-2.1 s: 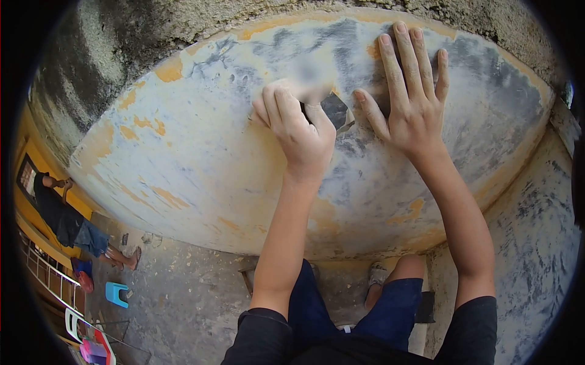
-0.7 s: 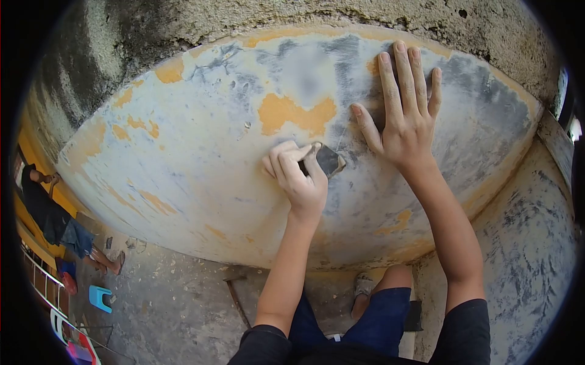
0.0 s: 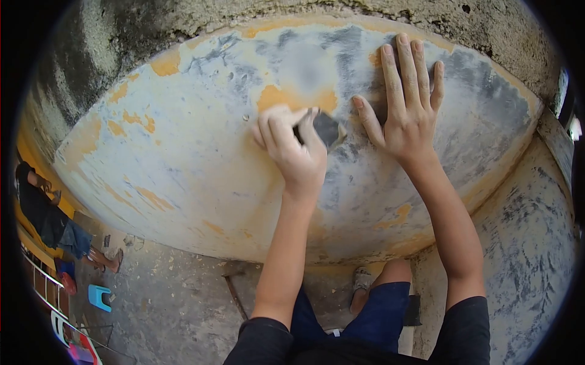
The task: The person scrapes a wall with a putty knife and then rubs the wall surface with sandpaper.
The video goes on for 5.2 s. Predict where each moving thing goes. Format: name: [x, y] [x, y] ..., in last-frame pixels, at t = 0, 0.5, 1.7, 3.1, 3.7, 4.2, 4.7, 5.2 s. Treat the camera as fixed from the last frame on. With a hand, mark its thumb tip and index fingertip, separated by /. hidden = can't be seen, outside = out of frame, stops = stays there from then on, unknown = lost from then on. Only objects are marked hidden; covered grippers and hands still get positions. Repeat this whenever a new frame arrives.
dark sandpaper sanding block: [323, 130] [326, 151] [321, 142] [327, 130] [329, 153] [330, 137] [326, 127] [317, 129]
left hand: [315, 108]/[308, 114] [316, 130]/[308, 136] [310, 123]/[302, 130] [317, 113]/[310, 119] [316, 125]/[309, 133] [322, 118]/[313, 123] [313, 111]/[306, 119] [303, 111]/[295, 119]

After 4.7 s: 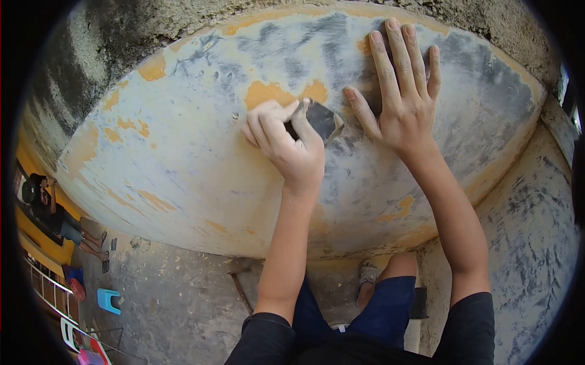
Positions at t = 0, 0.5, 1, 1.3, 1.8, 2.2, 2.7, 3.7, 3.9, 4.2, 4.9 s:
dark sandpaper sanding block: [317, 120] [308, 123] [302, 147] [289, 101] [293, 127] [288, 100] [295, 134] [297, 141] [285, 86] [295, 121] [292, 128]
left hand: [303, 105]/[296, 113] [293, 105]/[285, 115] [285, 118]/[278, 126] [275, 84]/[263, 95] [282, 106]/[273, 115] [276, 86]/[266, 96] [282, 112]/[273, 120] [284, 112]/[276, 123] [272, 69]/[263, 78] [284, 96]/[273, 107] [278, 107]/[271, 117]

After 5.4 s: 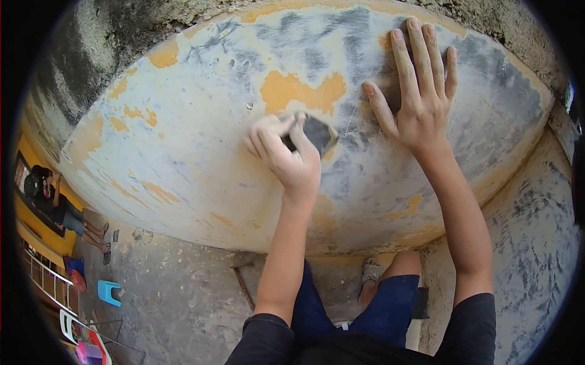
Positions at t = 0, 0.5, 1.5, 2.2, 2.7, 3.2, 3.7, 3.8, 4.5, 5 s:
dark sandpaper sanding block: [313, 133] [317, 143] [304, 118] [309, 116] [315, 135] [314, 125] [306, 149] [307, 149] [307, 135] [305, 133]
left hand: [296, 104]/[287, 113] [304, 116]/[293, 124] [288, 96]/[278, 106] [297, 92]/[288, 101] [300, 107]/[291, 115] [303, 98]/[293, 107] [288, 120]/[283, 136] [287, 123]/[284, 137] [295, 111]/[292, 118] [290, 106]/[286, 108]

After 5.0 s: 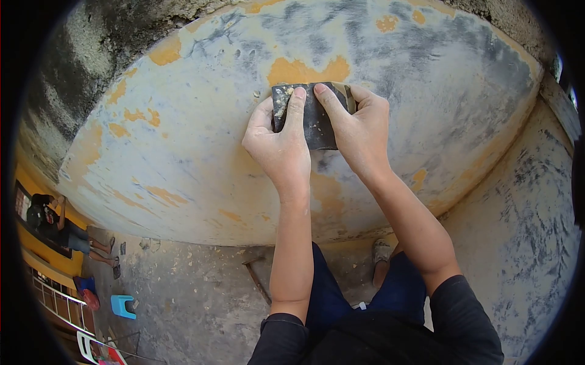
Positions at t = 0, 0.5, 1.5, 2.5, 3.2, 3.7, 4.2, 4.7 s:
dark sandpaper sanding block: [314, 115] [317, 125] [318, 107] [327, 119] [321, 119] [312, 100] [311, 117] [311, 101]
left hand: [297, 90]/[292, 93] [299, 98]/[296, 104] [298, 84]/[297, 92] [311, 90]/[291, 94] [300, 89]/[280, 94] [288, 76]/[269, 85] [289, 89]/[268, 97] [292, 76]/[270, 84]
right hand: [323, 88]/[325, 99] [324, 96]/[325, 107] [327, 81]/[328, 92] [336, 89]/[339, 101] [326, 88]/[332, 100] [320, 77]/[328, 91] [315, 87]/[323, 97] [318, 78]/[329, 94]

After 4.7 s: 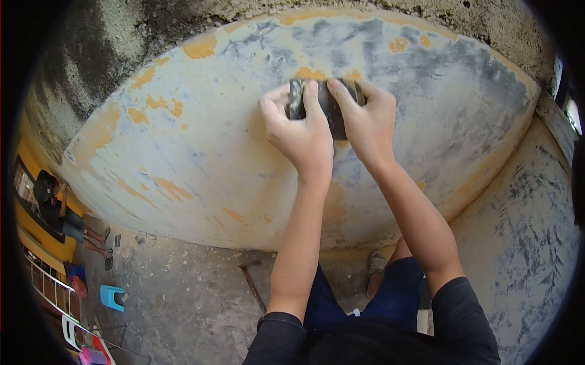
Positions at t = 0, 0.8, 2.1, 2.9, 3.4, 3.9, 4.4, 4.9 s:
dark sandpaper sanding block: [327, 108] [342, 115] [355, 122] [344, 122] [335, 114] [330, 120] [333, 109] [339, 117]
left hand: [314, 84]/[293, 89] [328, 96]/[312, 101] [342, 102]/[323, 106] [329, 95]/[311, 100] [321, 93]/[301, 97] [313, 95]/[296, 101] [315, 89]/[298, 95] [324, 90]/[304, 95]
right hand: [335, 88]/[343, 103] [351, 96]/[354, 108] [363, 100]/[361, 106] [350, 97]/[354, 111] [344, 95]/[347, 107] [336, 95]/[342, 108] [341, 89]/[346, 101] [345, 91]/[347, 104]

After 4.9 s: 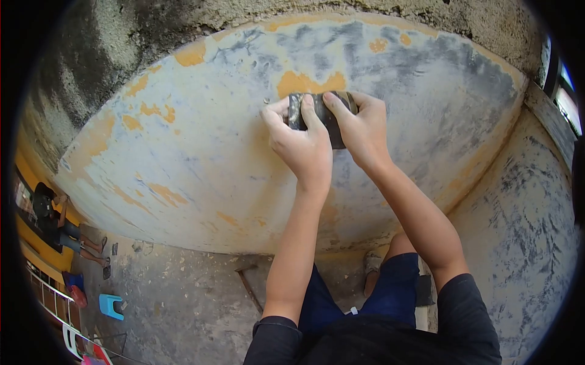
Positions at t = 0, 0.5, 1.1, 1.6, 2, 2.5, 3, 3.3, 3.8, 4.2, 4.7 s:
dark sandpaper sanding block: [324, 118] [327, 115] [327, 116] [324, 115] [322, 110] [324, 111] [330, 125] [333, 150] [329, 102] stops
left hand: [308, 92]/[290, 98] [314, 95]/[296, 100] [320, 100]/[299, 99] [314, 99]/[294, 99] [310, 99]/[292, 98] [315, 97]/[293, 96] [320, 110]/[300, 108] [326, 133]/[308, 133] [319, 86]/[306, 92] [320, 80]/[306, 89] [318, 85]/[307, 93]
right hand: [329, 92]/[331, 105] [334, 94]/[333, 107] [331, 99]/[333, 105] [326, 98]/[328, 102] [326, 97]/[329, 103] [325, 96]/[330, 103] [334, 109]/[336, 113] [339, 137]/[342, 138] [380, 119]/[401, 99] [374, 119]/[391, 98] [374, 56]/[386, 24]

